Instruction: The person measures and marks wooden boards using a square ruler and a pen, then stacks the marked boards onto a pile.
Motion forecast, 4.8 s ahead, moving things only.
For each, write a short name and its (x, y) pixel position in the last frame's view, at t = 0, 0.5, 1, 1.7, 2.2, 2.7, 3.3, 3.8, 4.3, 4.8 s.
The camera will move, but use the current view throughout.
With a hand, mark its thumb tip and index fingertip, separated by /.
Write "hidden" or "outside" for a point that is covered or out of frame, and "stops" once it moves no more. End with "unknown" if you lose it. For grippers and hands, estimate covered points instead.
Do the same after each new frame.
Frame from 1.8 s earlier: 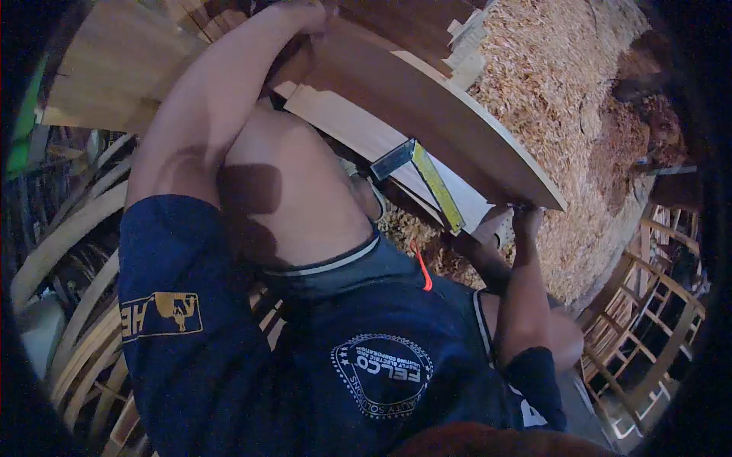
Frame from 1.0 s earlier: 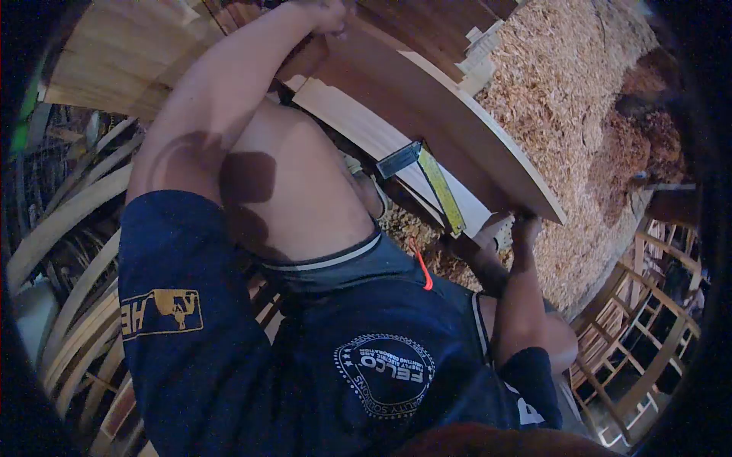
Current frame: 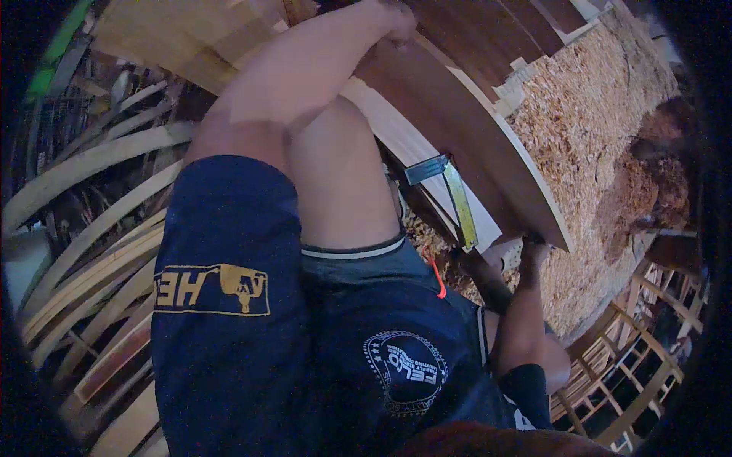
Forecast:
wooden template board with lines: (460, 131) (457, 127) (456, 131) (461, 142) (460, 134) (460, 134) (460, 135) (459, 134) (460, 137) (486, 143)
pen: hidden hidden (527, 240) (541, 259) (534, 252) (530, 249) (529, 247) (530, 248) (537, 246) (549, 253)
left hand: (396, 47)/(398, 34) (398, 45)/(397, 33) (431, 76)/(433, 61) (477, 125)/(487, 117) (484, 131)/(490, 121) (483, 131)/(490, 122) (483, 130)/(491, 121) (480, 127)/(487, 118) (478, 127)/(485, 114) (506, 130)/(514, 105)
right hand: (525, 230)/(534, 222) (524, 229)/(534, 221) (528, 238)/(535, 230) (539, 249)/(532, 250) (531, 242)/(529, 241) (527, 240)/(526, 237) (525, 239)/(525, 236) (527, 240)/(526, 238) (530, 242)/(530, 239) (543, 237)/(541, 232)

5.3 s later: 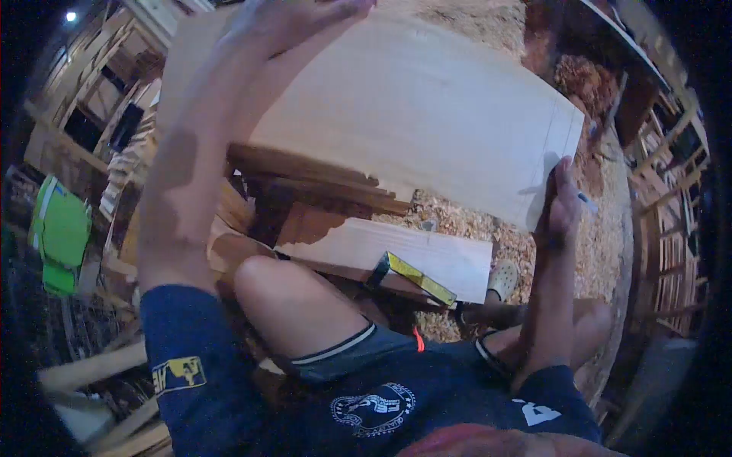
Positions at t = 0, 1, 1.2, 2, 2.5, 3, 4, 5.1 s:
wooden template board with lines: (383, 109) (291, 36) (262, 35) (262, 35) (262, 35) (262, 35) hidden hidden
yellow square ruler with blue handle: (407, 272) (407, 272) (407, 272) (407, 272) (407, 272) (407, 272) (458, 255) (478, 259)
pen: (583, 200) hidden hidden hidden (600, 202) (597, 226) (589, 266) (522, 265)
left hand: (362, 15)/outside (347, 279)/(384, 252) unknown
right hand: (570, 157)/(545, 145) (384, 14)/(377, 22) unknown

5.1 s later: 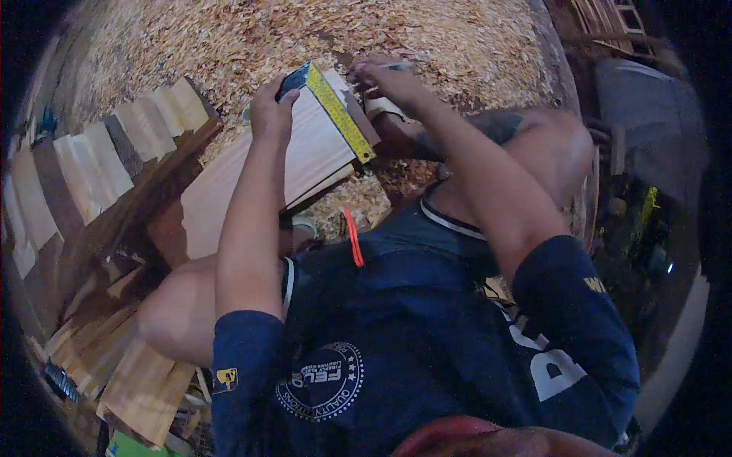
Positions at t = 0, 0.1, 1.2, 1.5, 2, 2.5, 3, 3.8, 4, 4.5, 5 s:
yellow square ruler with blue handle: (329, 101) (330, 100) (331, 97) (328, 97) (331, 101) (343, 59) outside hidden hidden hidden hidden
pen: (391, 67) (369, 76) (357, 66) (350, 65) (389, 129) (375, 92) (429, 41) outside hidden hidden hidden
pale wooden board: (269, 171) (269, 171) (269, 171) (269, 171) (269, 171) (269, 171) (276, 154) (262, 148) (232, 133) (130, 170) (78, 316)
left hand: (297, 93)/(283, 77) (298, 92)/(284, 76) (297, 94)/(282, 80) (294, 94)/(279, 80) (297, 93)/(284, 80) (307, 62)/(287, 49) (294, 132)/(285, 102) (279, 148)/(266, 115) (253, 143)/(239, 109) (103, 217)/(81, 193) (71, 368)/(58, 362)
right hand: (359, 70)/(351, 73) (345, 71)/(339, 75) (343, 89)/(346, 88) (327, 70)/(326, 73) (369, 133)/(373, 137) (346, 101)/(369, 76) outside unknown

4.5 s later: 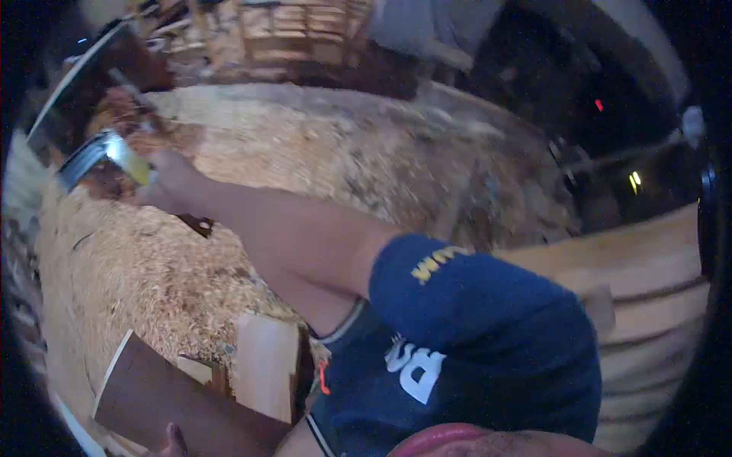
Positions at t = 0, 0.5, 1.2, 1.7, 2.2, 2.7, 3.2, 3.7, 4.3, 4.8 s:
yellow square ruler with blue handle: (126, 160) (88, 207) (95, 203) (96, 239) (131, 291) (230, 333) (245, 352) (254, 336) (257, 337) (251, 336)
pen: (152, 177) (126, 211) hidden hidden hidden hidden (266, 353) (225, 258) (246, 305) (247, 316)
pale wooden board: (177, 411) outside outside outside outside outside stops
right hand: (137, 202)/(144, 182) (118, 243)/(119, 220) (120, 216)/(122, 212) (128, 247)/(131, 242) (160, 303)/(161, 295) (254, 340)/(247, 326) (273, 365)/(264, 350) (219, 280)/(223, 282) (238, 318)/(240, 317) (242, 328)/(238, 322)

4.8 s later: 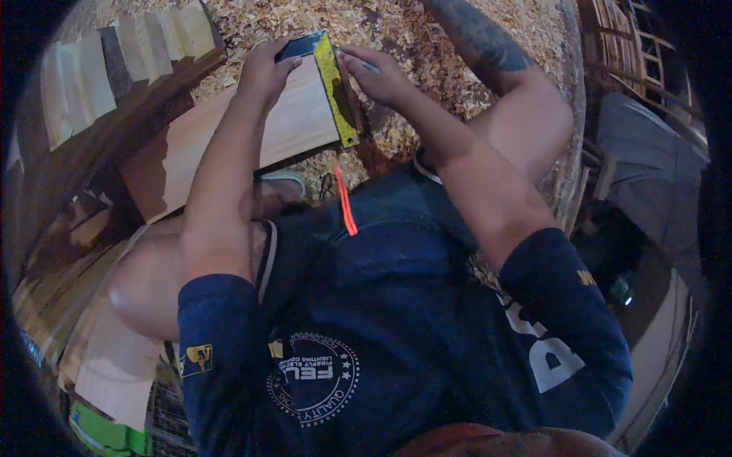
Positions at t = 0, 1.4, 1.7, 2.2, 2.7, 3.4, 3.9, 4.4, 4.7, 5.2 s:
yellow square ruler with blue handle: (329, 75) (349, 39) (384, 30) (351, 63) outside outside (339, 5) (355, 13) (350, 25) (333, 33)
pale pinkish wooden board: (246, 135) (246, 135) (251, 126) (230, 129) (235, 107) hidden (136, 175) (232, 115) (231, 123) (219, 136)
left hand: (296, 63)/(289, 42) (320, 34)/(311, 20) (296, 87)/(285, 57) (301, 101)/(284, 65) (285, 66)/(264, 34) unknown
right hand: (345, 64)/(343, 53) (344, 63)/(363, 47) (376, 62)/(389, 61) (345, 95)/(356, 86) (389, 19)/(384, 8) (380, 25)/(362, 39) (323, 44)/(325, 46) (357, 43)/(363, 35) (350, 49)/(356, 47) (351, 58)/(359, 46)

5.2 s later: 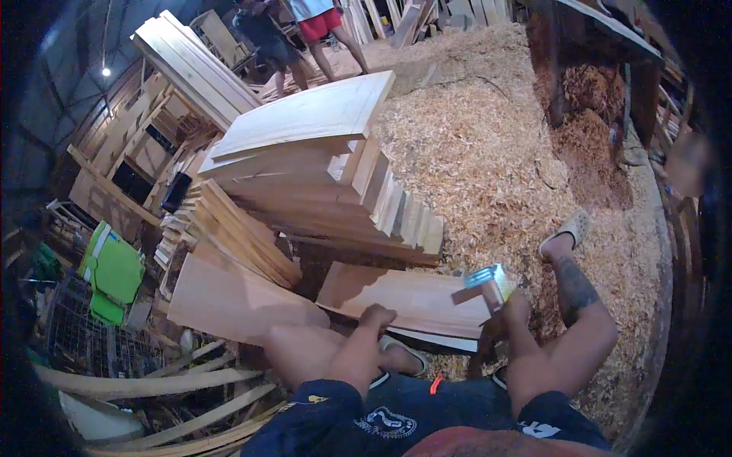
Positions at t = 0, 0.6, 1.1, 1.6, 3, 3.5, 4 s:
wooden template board with lines: (300, 117) (300, 117) (300, 117) (351, 135) (418, 278) stops
yellow square ruler with blue handle: (499, 283) (457, 314) (463, 317) stops
pen: hidden (490, 289) (375, 118) (486, 188) hidden hidden hidden
left hand: (396, 312)/(387, 324) (336, 262)/(325, 259) (328, 247)/(318, 247) (268, 213)/(293, 212) (325, 266)/(321, 261) (317, 248)/(320, 252) (326, 257)/(325, 252)
right hand: (501, 305)/(509, 298) (466, 300)/(475, 292) (356, 117)/(358, 128) (439, 180)/(442, 175) (511, 282)/(516, 276) (512, 286)/(516, 276) (513, 288)/(514, 277)

